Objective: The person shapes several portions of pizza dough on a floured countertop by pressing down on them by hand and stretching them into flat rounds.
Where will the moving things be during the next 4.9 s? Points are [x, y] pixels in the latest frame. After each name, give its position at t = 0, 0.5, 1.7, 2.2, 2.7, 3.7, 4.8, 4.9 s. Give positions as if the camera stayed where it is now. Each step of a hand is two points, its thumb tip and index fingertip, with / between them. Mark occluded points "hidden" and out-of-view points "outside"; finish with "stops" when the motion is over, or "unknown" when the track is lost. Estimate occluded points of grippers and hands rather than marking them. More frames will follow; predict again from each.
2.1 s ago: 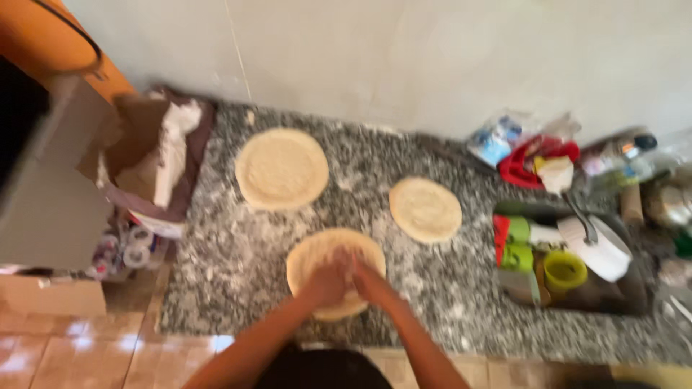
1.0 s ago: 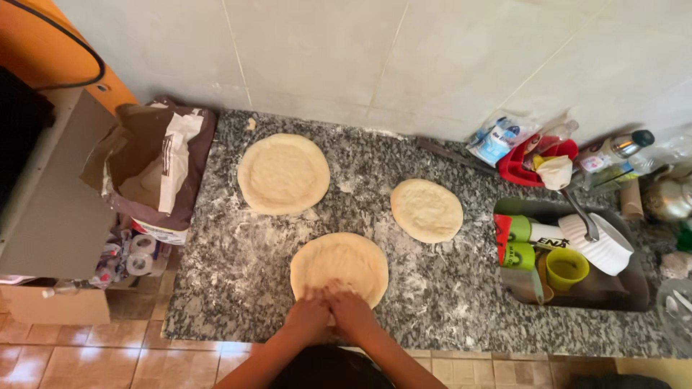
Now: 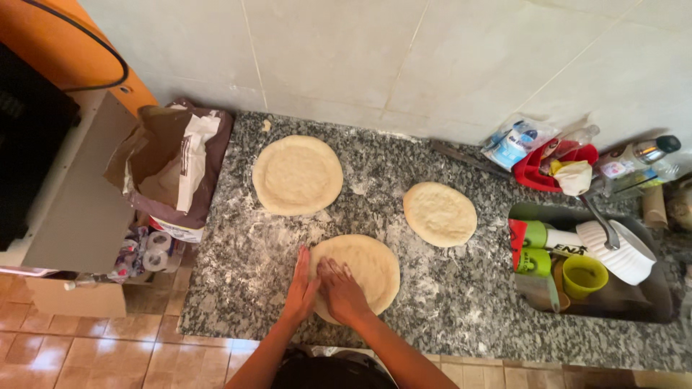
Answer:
round of pizza dough: [351, 279] [352, 281] [351, 276] [350, 277] [337, 270] [342, 280] stops
left hand: [317, 278]/[306, 251] [325, 258]/[322, 237] [355, 233]/[361, 224] [361, 254]/[356, 234] [329, 241]/[321, 235] [318, 286]/[313, 268] [350, 276]/[335, 242] [351, 272]/[335, 243]
right hand: [320, 288]/[317, 265] [324, 278]/[322, 259] [344, 251]/[351, 239] [373, 282]/[384, 292] [372, 268]/[386, 270] [360, 263]/[354, 261] [334, 272]/[332, 247] [334, 271]/[333, 246]

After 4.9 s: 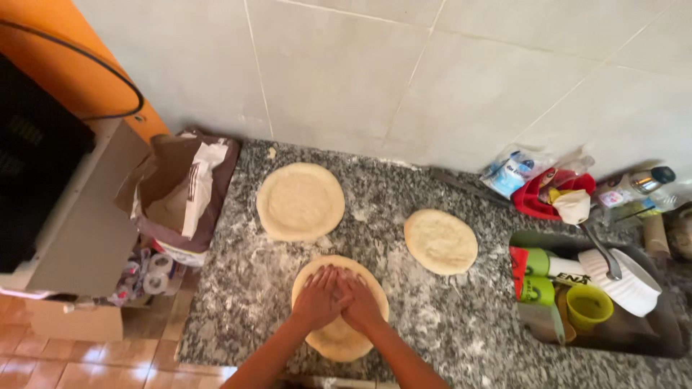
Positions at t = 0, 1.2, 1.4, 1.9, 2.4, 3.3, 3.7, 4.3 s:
left hand: [352, 297]/[336, 268] [350, 382]/[336, 319] [357, 376]/[343, 317] [365, 374]/[359, 318] [363, 346]/[371, 292] [353, 307]/[362, 278] [327, 269]/[342, 268] [316, 270]/[324, 258]
right hand: [335, 296]/[335, 271] [339, 338]/[349, 311] [348, 333]/[358, 305] [366, 326]/[364, 300] [366, 320]/[369, 292] [353, 305]/[363, 280] [336, 308]/[354, 282] [306, 308]/[329, 289]

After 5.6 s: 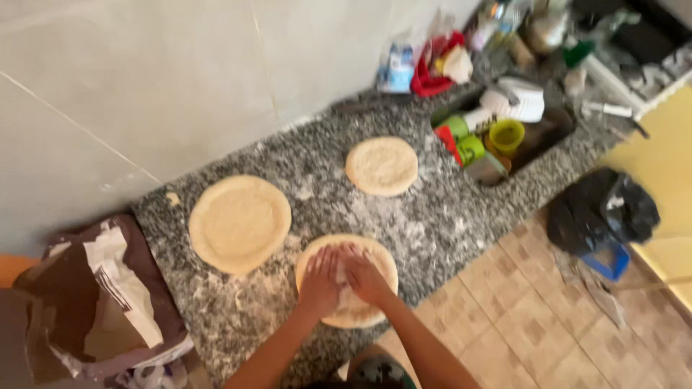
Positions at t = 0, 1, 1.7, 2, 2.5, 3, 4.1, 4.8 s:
left hand: [341, 274]/[336, 247] [351, 280]/[342, 249] [364, 277]/[352, 243] [364, 281]/[359, 242] [380, 333]/[378, 289] [368, 349]/[368, 306] [335, 323]/[306, 315] [316, 327]/[301, 313]
right hand: [344, 266]/[338, 246] [351, 280]/[349, 255] [356, 274]/[350, 256] [354, 281]/[350, 252] [379, 309]/[375, 282] [358, 337]/[365, 295] [356, 335]/[334, 310] [329, 310]/[313, 303]

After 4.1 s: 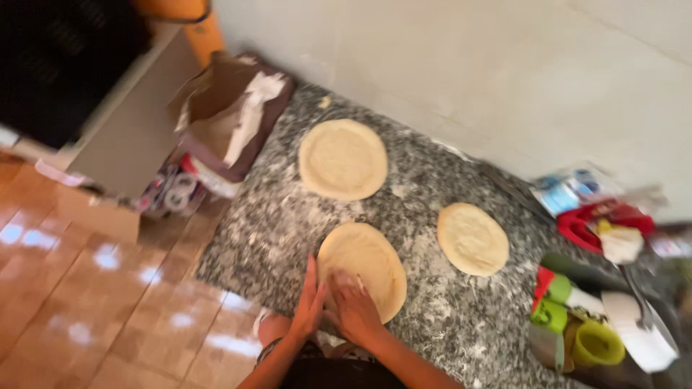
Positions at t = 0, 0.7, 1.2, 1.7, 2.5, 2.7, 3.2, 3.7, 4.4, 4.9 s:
round of pizza dough: [361, 274] [356, 279] [363, 275] [366, 279] [372, 271] stops
left hand: [324, 284]/[312, 257] [310, 271]/[310, 253] [333, 268]/[314, 259] [341, 281]/[321, 277] [346, 280]/[324, 273] [346, 280]/[324, 269] [350, 262]/[327, 249] [338, 258]/[327, 261] [341, 269]/[325, 259] [348, 253]/[333, 234]
right hand: [322, 313]/[329, 279] [326, 275]/[322, 259] [365, 267]/[369, 245] [357, 298]/[370, 266] [359, 284]/[370, 250] [362, 273]/[368, 241] [360, 262]/[362, 235] [363, 270]/[375, 238] [352, 278]/[354, 251] [399, 269]/[416, 250]

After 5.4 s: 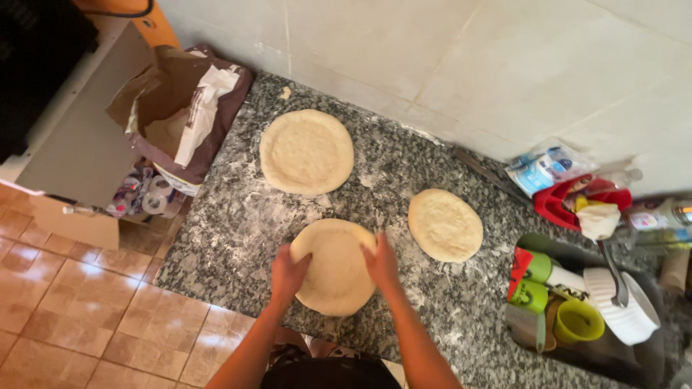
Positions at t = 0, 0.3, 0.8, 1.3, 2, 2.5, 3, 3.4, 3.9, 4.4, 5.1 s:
left hand: [313, 257]/[299, 253] [308, 286]/[292, 268] [343, 263]/[329, 238] [346, 261]/[343, 234] [338, 263]/[337, 233] [339, 272]/[329, 241] [360, 323]/[337, 272] [353, 345]/[337, 291] [308, 312]/[278, 272] [293, 290]/[276, 259] [286, 251]/[286, 234]
right hand: [357, 245]/[370, 237] [348, 245]/[354, 230] [347, 264]/[352, 238] [345, 259]/[342, 233] [337, 252]/[334, 234] [334, 263]/[338, 235] [340, 289]/[339, 263] [346, 313]/[339, 287] [314, 331]/[309, 290] [293, 310]/[291, 272] [299, 267]/[300, 242]

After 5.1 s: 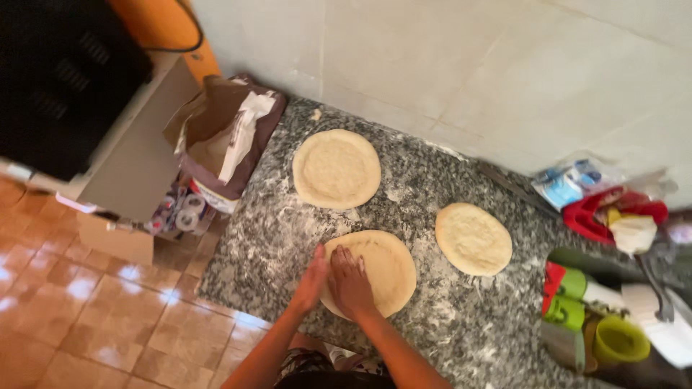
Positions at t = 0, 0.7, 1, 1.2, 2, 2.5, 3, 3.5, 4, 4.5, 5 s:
round of pizza dough: [367, 274] [369, 272] [370, 274] [368, 275] [338, 264] [346, 267] [344, 271] [344, 270] [347, 274] [346, 270] [343, 278]
left hand: [324, 261]/[322, 245] [349, 245]/[349, 241] [367, 250]/[354, 239] [369, 253]/[359, 241] [327, 248]/[312, 254] [324, 272]/[326, 258] [352, 273]/[359, 248] [353, 265]/[364, 241] [356, 264]/[365, 246] [347, 294]/[355, 261] [334, 324]/[342, 279]
right hand: [334, 277]/[335, 254] [344, 264]/[355, 237] [389, 281]/[418, 291] [382, 287]/[408, 300] [362, 260]/[376, 266] [360, 263]/[365, 248] [349, 274]/[361, 253] [354, 265]/[363, 244] [354, 270]/[366, 244] [343, 296]/[355, 265] [330, 317]/[341, 285]

